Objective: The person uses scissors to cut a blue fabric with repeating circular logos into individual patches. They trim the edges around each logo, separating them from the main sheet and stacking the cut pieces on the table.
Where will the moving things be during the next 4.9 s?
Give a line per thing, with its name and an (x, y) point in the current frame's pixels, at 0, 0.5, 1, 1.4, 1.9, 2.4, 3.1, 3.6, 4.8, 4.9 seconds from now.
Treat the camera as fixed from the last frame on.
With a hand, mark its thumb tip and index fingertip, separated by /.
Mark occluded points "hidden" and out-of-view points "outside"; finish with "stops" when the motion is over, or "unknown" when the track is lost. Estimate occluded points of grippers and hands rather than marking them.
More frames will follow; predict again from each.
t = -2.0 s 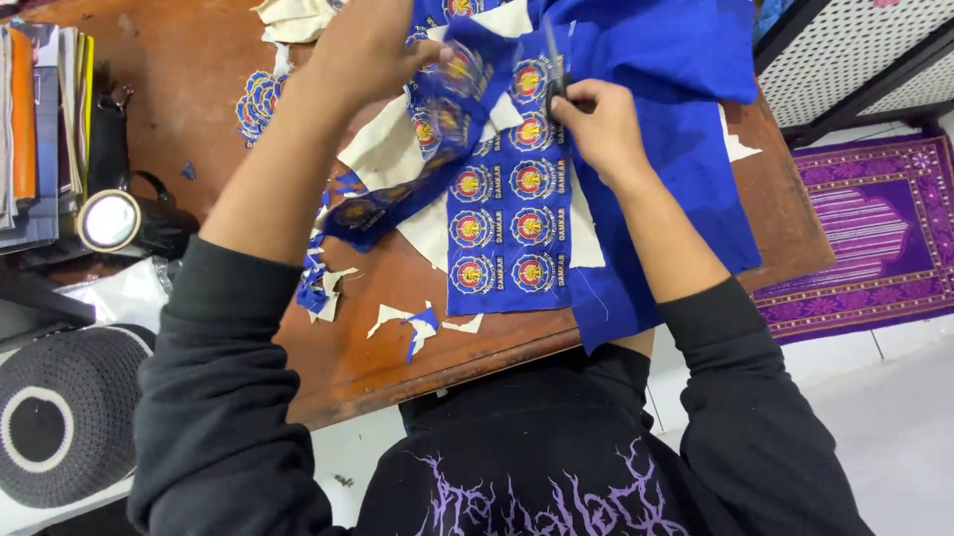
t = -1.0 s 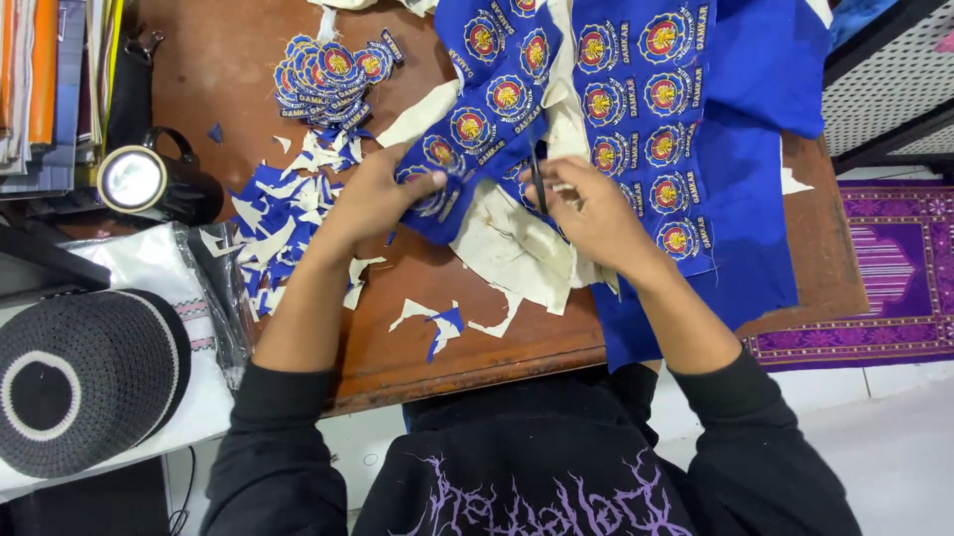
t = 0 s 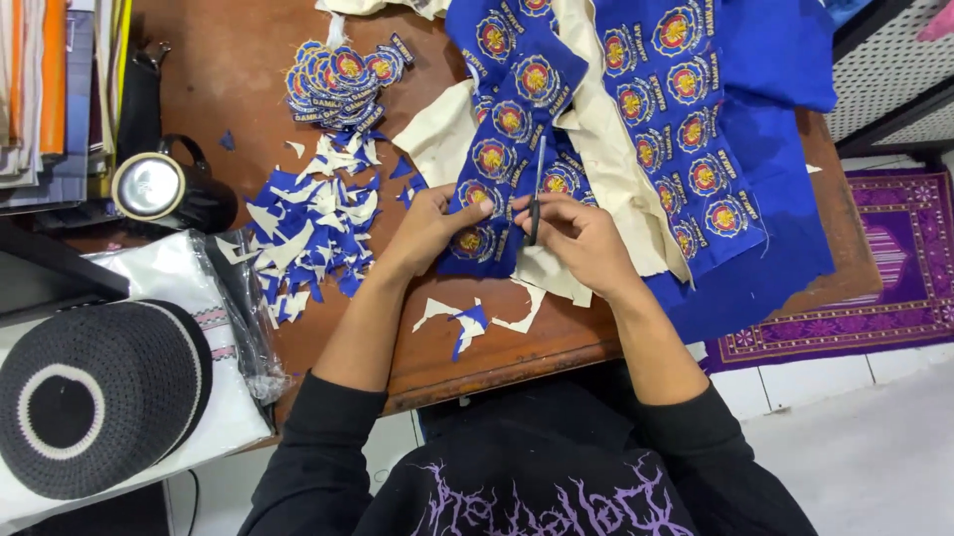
black-handled scissors: (537, 197) (520, 200) (526, 119) (511, 130) (535, 126) (598, 119) (561, 142) (526, 144) (486, 218) (486, 215)
blue fabric strip with a row of logos: (511, 134) (505, 129) (493, 129) (500, 109) (501, 129) (543, 118) (545, 138) (547, 132) (529, 140) (530, 138)
left hand: (499, 205)/(487, 207) (491, 200)/(488, 188) (476, 187)/(457, 165) (461, 175)/(444, 146) (482, 198)/(472, 181) (447, 161)/(430, 147) (457, 173)/(446, 158) (476, 177)/(450, 141) (462, 175)/(431, 145) (462, 175)/(431, 146)
right hand: (525, 223)/(520, 222) (514, 227)/(523, 220) (517, 138)/(506, 142) (506, 151)/(497, 155) (531, 131)/(503, 137) (566, 134)/(569, 133) (545, 151)/(540, 148) (517, 164)/(513, 160) (488, 221)/(472, 264) (485, 220)/(471, 261)

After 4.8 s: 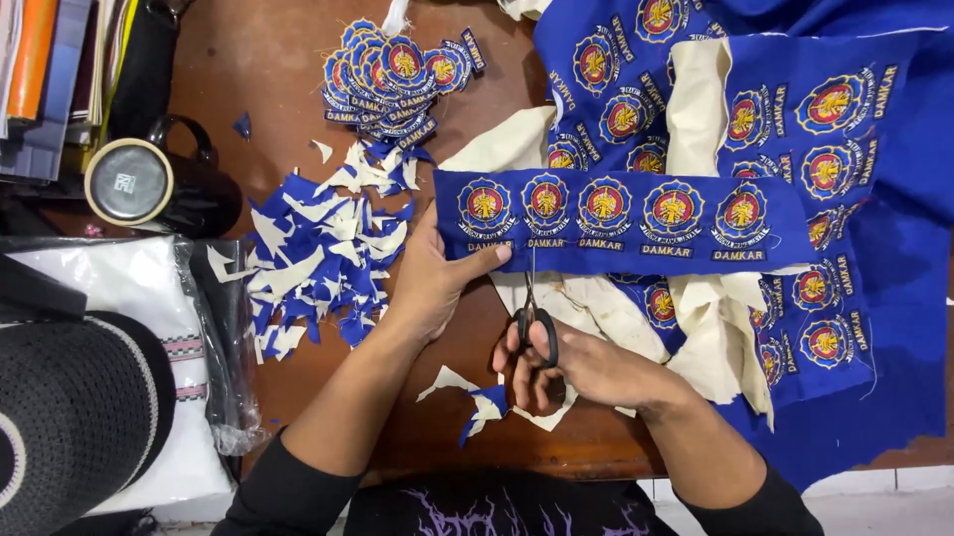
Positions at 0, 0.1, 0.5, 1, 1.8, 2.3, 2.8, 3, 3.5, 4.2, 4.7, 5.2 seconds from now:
blue fabric strip with a row of logos: (608, 220) (610, 218) (599, 216) (596, 217) (590, 220) (589, 223) (592, 224) (590, 226) (576, 228) stops
left hand: (512, 248)/(480, 194) (512, 248)/(479, 195) (506, 242)/(471, 191) (504, 243)/(470, 195) (495, 234)/(475, 206) (502, 235)/(481, 207) (507, 245)/(486, 213) (509, 245)/(487, 212) (497, 230)/(478, 207) (499, 245)/(483, 211) (506, 248)/(488, 218) (509, 252)/(494, 219)
right hand: (534, 320)/(500, 351) (531, 318)/(500, 348) (527, 324)/(508, 358) (522, 330)/(510, 357) (513, 330)/(515, 358) (521, 326)/(514, 362) (530, 320)/(515, 356) (524, 325)/(513, 355) stops

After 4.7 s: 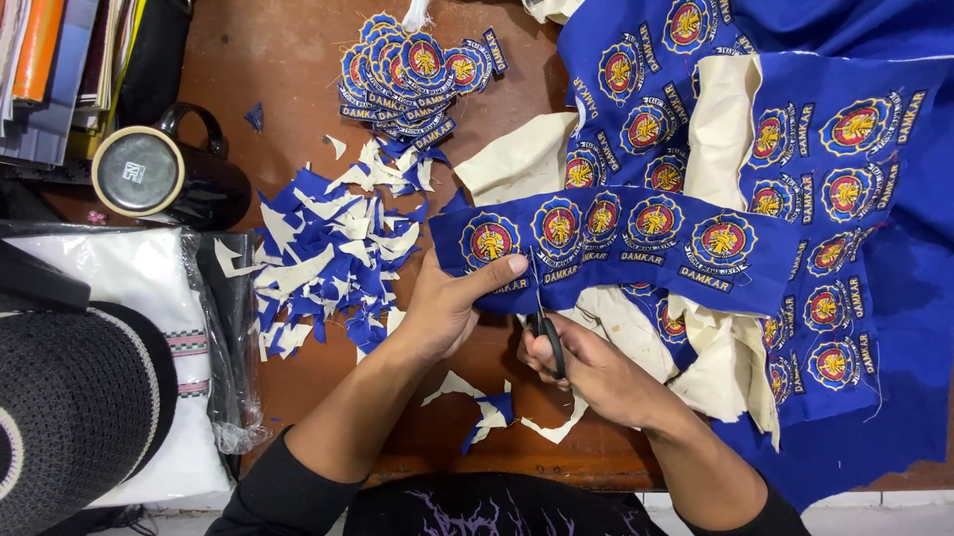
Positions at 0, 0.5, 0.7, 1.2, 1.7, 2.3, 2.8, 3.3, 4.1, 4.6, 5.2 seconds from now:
left hand: (526, 258)/(508, 225) (529, 262)/(514, 226) (530, 266)/(517, 230) (531, 265)/(520, 232) (531, 265)/(518, 233) (526, 261)/(516, 234) (523, 258)/(517, 239) (519, 257)/(512, 243) (520, 263)/(510, 246) (518, 268)/(504, 258) (517, 261)/(497, 267)
right hand: (534, 338)/(528, 358) (533, 338)/(523, 360) (537, 337)/(523, 357) (539, 335)/(527, 357) (536, 332)/(526, 358) (536, 330)/(528, 356) (537, 328)/(530, 357) (533, 330)/(539, 368) (533, 332)/(538, 367) (542, 330)/(545, 364) (546, 324)/(554, 358)

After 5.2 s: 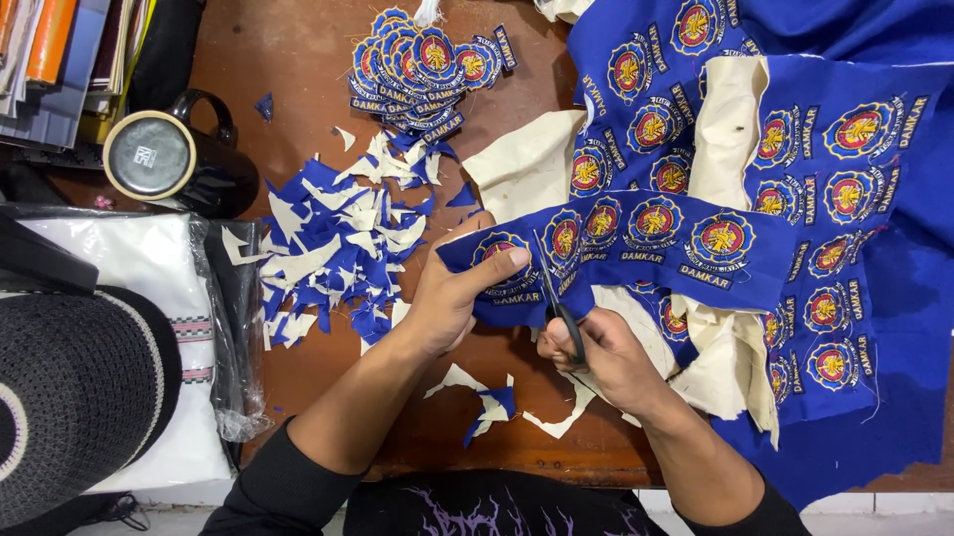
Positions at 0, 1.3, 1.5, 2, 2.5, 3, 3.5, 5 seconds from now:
black-handled scissors: (556, 301) (562, 295) (563, 296) (522, 341) (630, 283) (658, 295) (616, 282) (618, 278)
blue fabric strip with a row of logos: (607, 238) (616, 238) (649, 247) stops
single blue logo patch: hidden hidden (510, 285) (474, 226) (515, 242) (552, 300) (534, 278) (548, 340)
left hand: (524, 254)/(504, 260) (540, 277)/(511, 289) (542, 281)/(514, 289) (487, 216)/(489, 215) (509, 246)/(501, 233) (555, 297)/(545, 286) (533, 268)/(535, 253) (529, 321)/(550, 330)
right hand: (550, 318)/(557, 353) (558, 321)/(563, 352) (555, 316)/(559, 348) (514, 368)/(525, 387) (602, 291)/(574, 324) (622, 299)/(606, 286) (574, 290)/(584, 295) (588, 296)/(580, 296)

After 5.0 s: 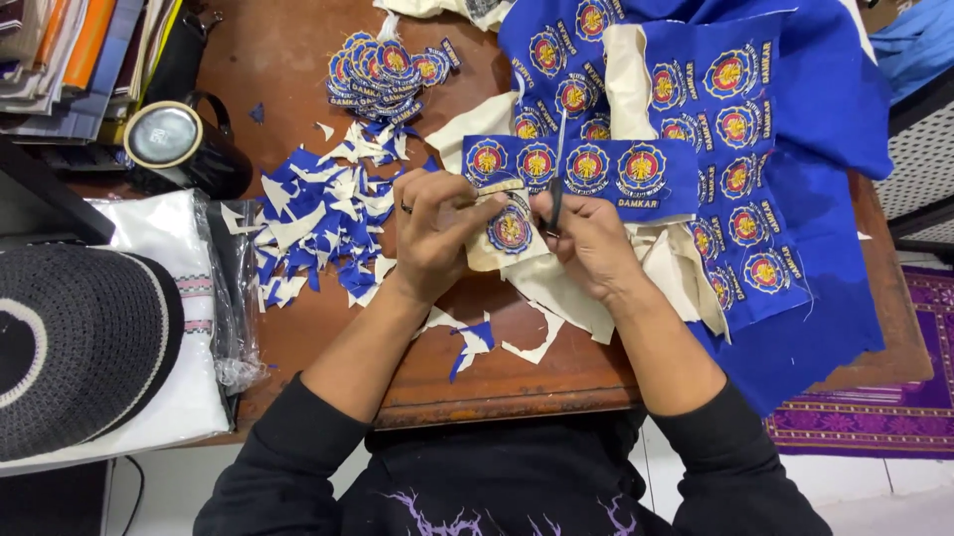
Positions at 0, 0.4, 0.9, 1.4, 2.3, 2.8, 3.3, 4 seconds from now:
black-handled scissors: (558, 182) (571, 177) (566, 176) (554, 176) (532, 205) (543, 193) (539, 190) (541, 184)
single blue logo patch: (507, 231) (513, 209) (513, 209) (508, 213) (483, 211) (494, 208) (476, 183) (467, 164)
left hand: (483, 194)/(501, 201) (436, 170)/(456, 144) (494, 196)/(480, 152) (493, 181)/(474, 144) (494, 176)/(495, 179) (502, 188)/(494, 179) (499, 177)/(491, 174) (469, 164)/(475, 166)
right hand: (535, 198)/(532, 208) (535, 197)/(545, 193) (533, 196)/(541, 195) (525, 199)/(533, 195) (516, 227)/(511, 205) (518, 212)/(526, 198) (512, 216)/(525, 211) (549, 210)/(565, 188)

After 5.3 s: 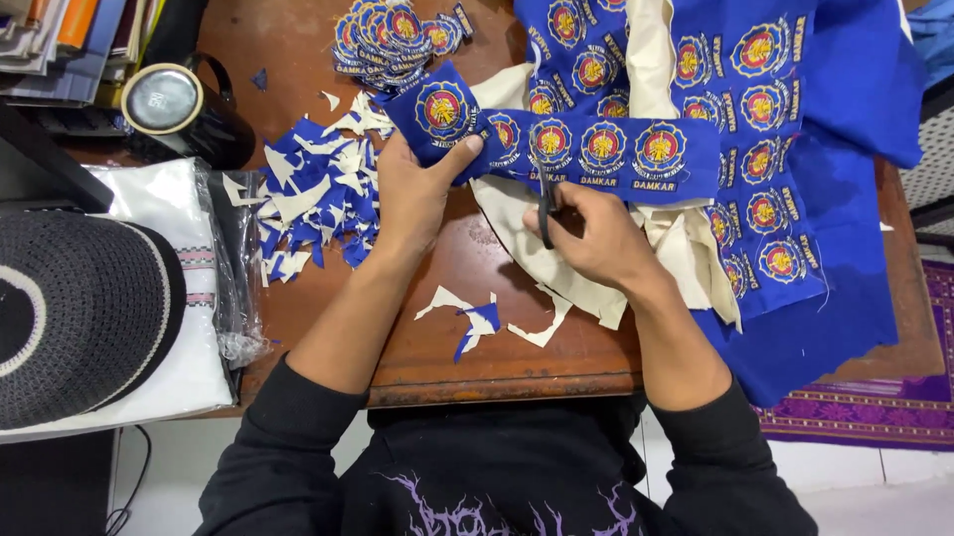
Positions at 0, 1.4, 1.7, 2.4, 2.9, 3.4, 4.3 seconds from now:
black-handled scissors: (544, 191) (538, 190) (538, 209) (532, 222) stops
single blue logo patch: (443, 119) (450, 117) (462, 132) (475, 141) (477, 146) (474, 145) (468, 135)
left hand: (482, 135)/(454, 121) (487, 133)/(476, 141) (498, 135)/(487, 135) (509, 149)/(494, 150) (510, 157)/(496, 156) (508, 160)/(492, 159) (502, 148)/(483, 135)
right hand: (529, 211)/(549, 225) (523, 212)/(518, 242) (525, 229)/(534, 260) (518, 243)/(532, 266) (520, 240)/(535, 272) (520, 243)/(535, 277) (513, 244)/(532, 270)

